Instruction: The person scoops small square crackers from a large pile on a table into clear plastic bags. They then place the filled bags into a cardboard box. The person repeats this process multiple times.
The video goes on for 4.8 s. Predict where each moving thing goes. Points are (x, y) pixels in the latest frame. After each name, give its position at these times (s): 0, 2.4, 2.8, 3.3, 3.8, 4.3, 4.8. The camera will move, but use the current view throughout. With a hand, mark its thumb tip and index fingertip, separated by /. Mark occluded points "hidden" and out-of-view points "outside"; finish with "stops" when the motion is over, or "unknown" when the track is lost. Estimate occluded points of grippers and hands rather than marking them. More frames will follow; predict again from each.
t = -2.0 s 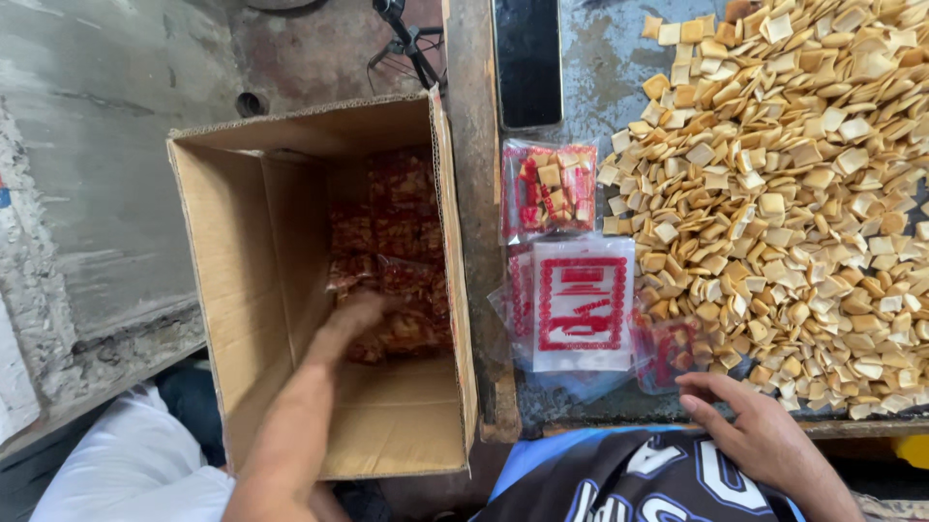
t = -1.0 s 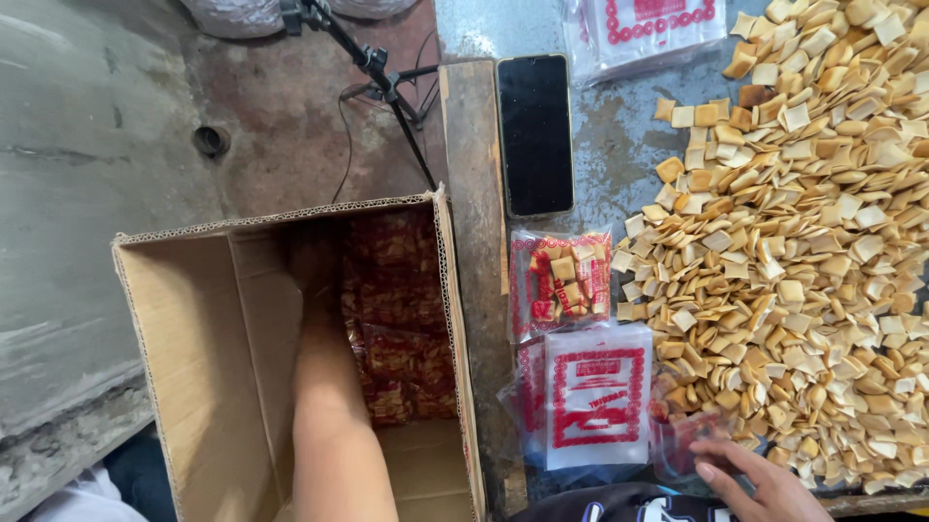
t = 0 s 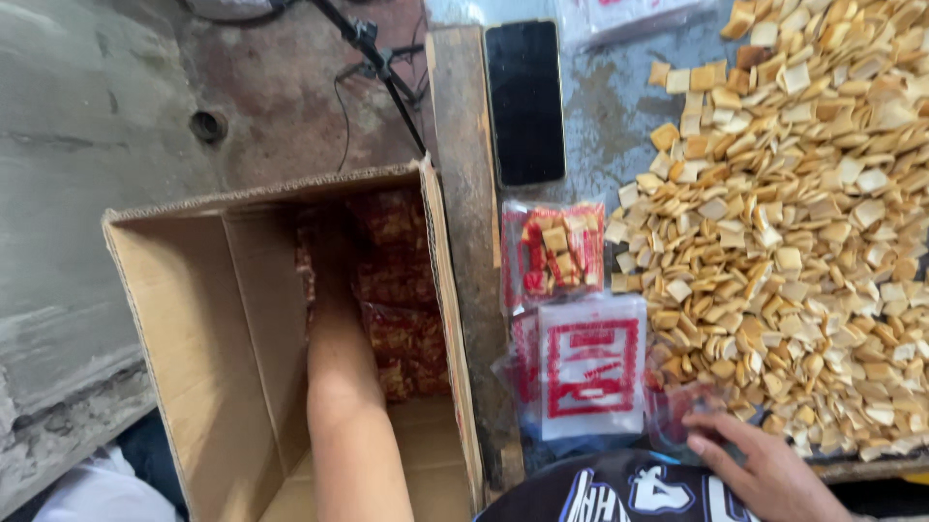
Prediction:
filled red-printed cracker bag: hidden (368, 226) (369, 231) (371, 292) outside (705, 452) (717, 466)
left hand: (365, 237)/(337, 206) (386, 224)/(382, 193) (387, 174)/(339, 194) (367, 279)/(378, 281) outside (648, 408)/(647, 430) (713, 475)/(705, 448)
right hand: (692, 444)/(682, 428) (740, 514)/(731, 486) outside outside/(720, 485) (698, 520)/(704, 447) (773, 453)/(791, 433) (740, 482)/(736, 472)

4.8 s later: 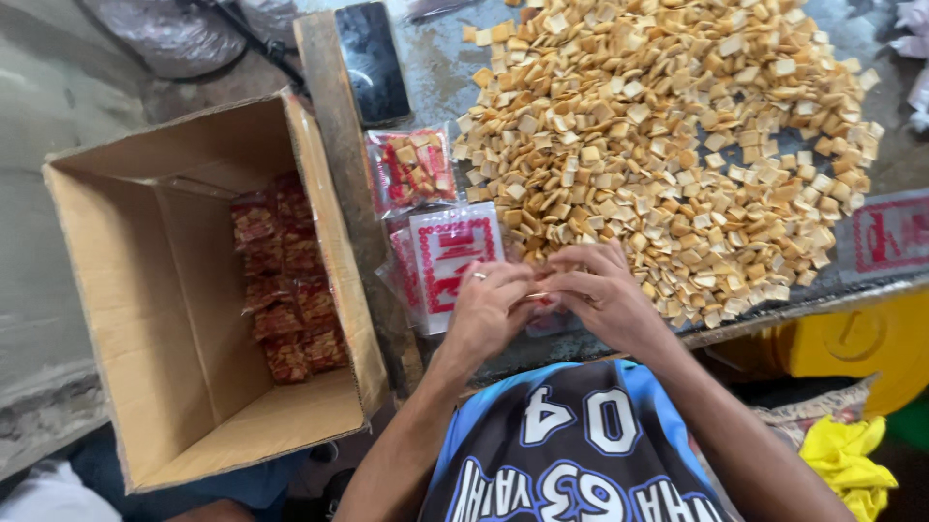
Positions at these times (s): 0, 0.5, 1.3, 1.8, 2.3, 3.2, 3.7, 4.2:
filled red-printed cracker bag: (540, 294) (255, 226) (309, 214) hidden hidden hidden hidden hidden
clear red-printed plastic bag: (890, 233) (890, 233) (890, 233) (890, 233) (890, 233) (890, 233) (925, 237) outside
clear red-printed plastic bag: (551, 298) (551, 298) (551, 298) (551, 298) (551, 298) (551, 298) (528, 299) hidden
left hand: (543, 307)/(539, 292) (212, 216)/(230, 215) (327, 203)/(317, 184) (290, 192)/(280, 186) (457, 226)/(454, 223) (534, 267)/(528, 257) (515, 297)/(508, 300) (569, 280)/(543, 259)
right hand: (552, 296)/(547, 289) (552, 270)/(551, 265) (577, 302)/(574, 305) (675, 375)/(663, 388) (703, 411)/(697, 384) (917, 318)/(907, 313) (893, 269)/(896, 254) outside

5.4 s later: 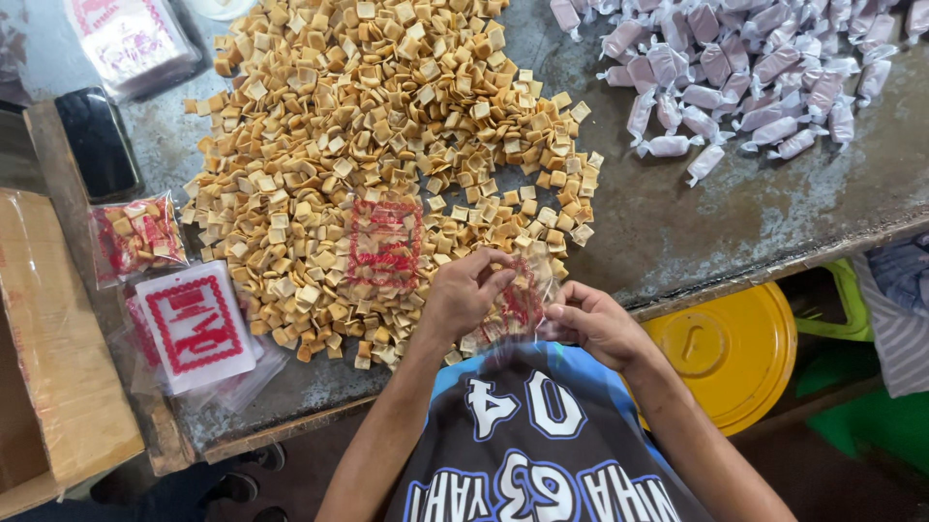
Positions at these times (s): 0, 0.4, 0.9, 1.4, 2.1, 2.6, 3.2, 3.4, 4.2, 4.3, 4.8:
clear red-printed plastic bag: (520, 297) (712, 223) (715, 244) (789, 230) (609, 260) (721, 237) (650, 245) (643, 244) (626, 242) (612, 233) (593, 245)
clear red-printed plastic bag: (385, 244) (391, 247) (385, 236) (620, 283) (693, 219) (729, 211) stops
left hand: (510, 277)/(508, 262) (392, 245)/(358, 228) (364, 242)/(349, 233) (574, 263)/(587, 254) (587, 271)/(589, 274) (540, 226)/(544, 219) (574, 287)/(588, 274) (528, 285)/(532, 267) (506, 233)/(500, 220) (500, 231)/(495, 225) (498, 218)/(495, 213)
right hand: (551, 310)/(555, 311) (746, 280)/(754, 281) (717, 262)/(728, 270) (784, 268)/(800, 273) (604, 287)/(609, 290) (749, 254)/(761, 250) (682, 256)/(690, 250) (677, 253)/(684, 251) (636, 259)/(632, 257) (610, 262)/(610, 259) (575, 276)/(572, 264)

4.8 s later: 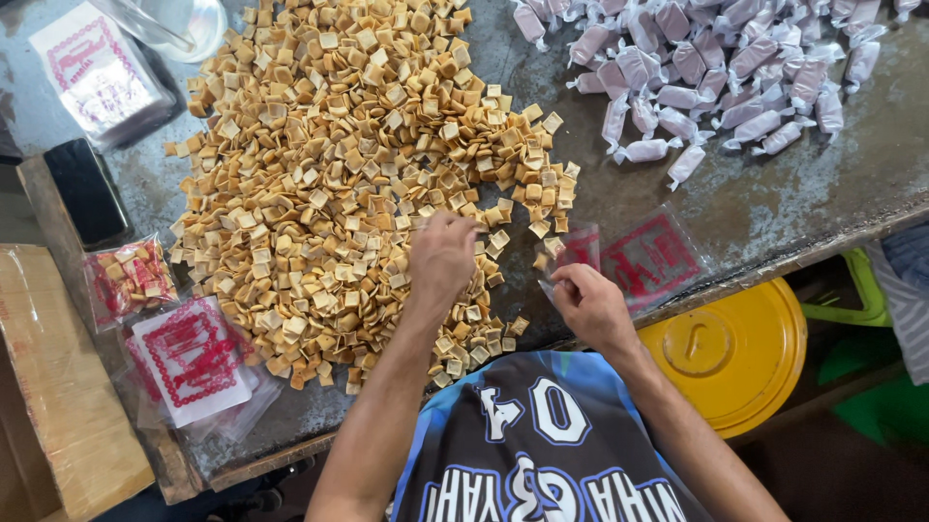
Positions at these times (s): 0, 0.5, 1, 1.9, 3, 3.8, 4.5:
clear red-printed plastic bag: (575, 254) (599, 259) (599, 248) (595, 258) (616, 250) stops
handful of square crackers: (462, 228) (434, 216) (445, 208) (499, 175) (481, 199) (497, 217) (507, 183)
left hand: (477, 232)/(475, 227) (449, 206)/(450, 204) (466, 205)/(459, 203) (520, 173)/(518, 167) (499, 203)/(495, 197) (516, 219)/(510, 213) (533, 197)/(518, 186)
right hand: (558, 287)/(554, 275) (623, 262)/(617, 250) (569, 269)/(565, 261) (558, 282)/(562, 274) (590, 279)/(591, 272) stops

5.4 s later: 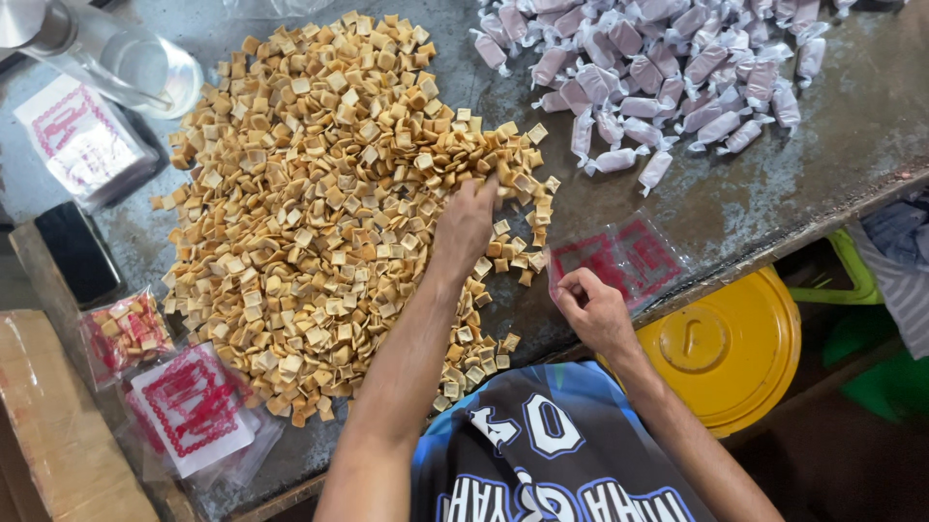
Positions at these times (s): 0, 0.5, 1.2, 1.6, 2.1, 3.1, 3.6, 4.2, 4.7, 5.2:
clear red-printed plastic bag: (585, 265) (577, 266) (575, 263) (571, 257) (554, 266) (567, 276) (616, 292) (615, 302) (602, 308) (603, 314)
handful of square crackers: (476, 199) (460, 198) (526, 269) (522, 281) (539, 274) (575, 278) (605, 291) (604, 299) (592, 302) (594, 307)
handful of square crackers: hidden hidden hidden hidden hidden hidden hidden (502, 193) (440, 233) (448, 184)
left hand: (492, 205)/(496, 187) (481, 200)/(477, 186) (519, 267)/(523, 253) (532, 296)/(539, 281) (536, 283)/(529, 256) (545, 309)/(557, 263) (519, 204)/(506, 187) (528, 203)/(519, 192) (436, 216)/(441, 219) (471, 188)/(462, 182)
right hand: (559, 295)/(559, 286) (550, 295)/(551, 286) (541, 292)/(544, 285) (536, 288)/(536, 290) (532, 292)/(532, 293) (606, 243)/(563, 258) (625, 263)/(597, 269) (619, 278)/(596, 276) (603, 268)/(580, 280) (606, 272)/(582, 285)

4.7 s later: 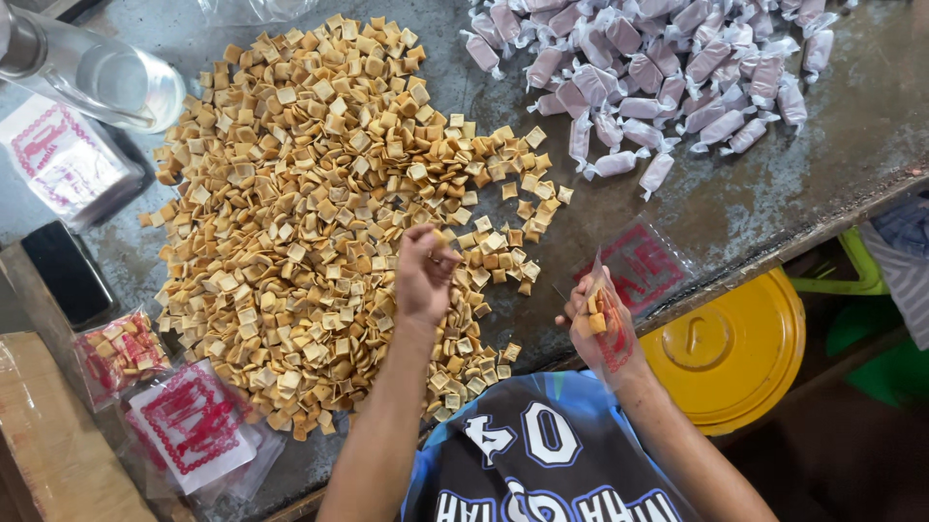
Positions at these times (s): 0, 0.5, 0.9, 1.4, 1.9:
clear red-printed plastic bag: (605, 316) (607, 322) (595, 330) stops
handful of square crackers: (438, 246) (445, 193) (450, 201) (444, 242) (435, 256)
left hand: (433, 229)/(439, 231) (469, 196)/(459, 190) (469, 200)/(467, 191) (470, 257)/(457, 248) (459, 258)/(451, 249)

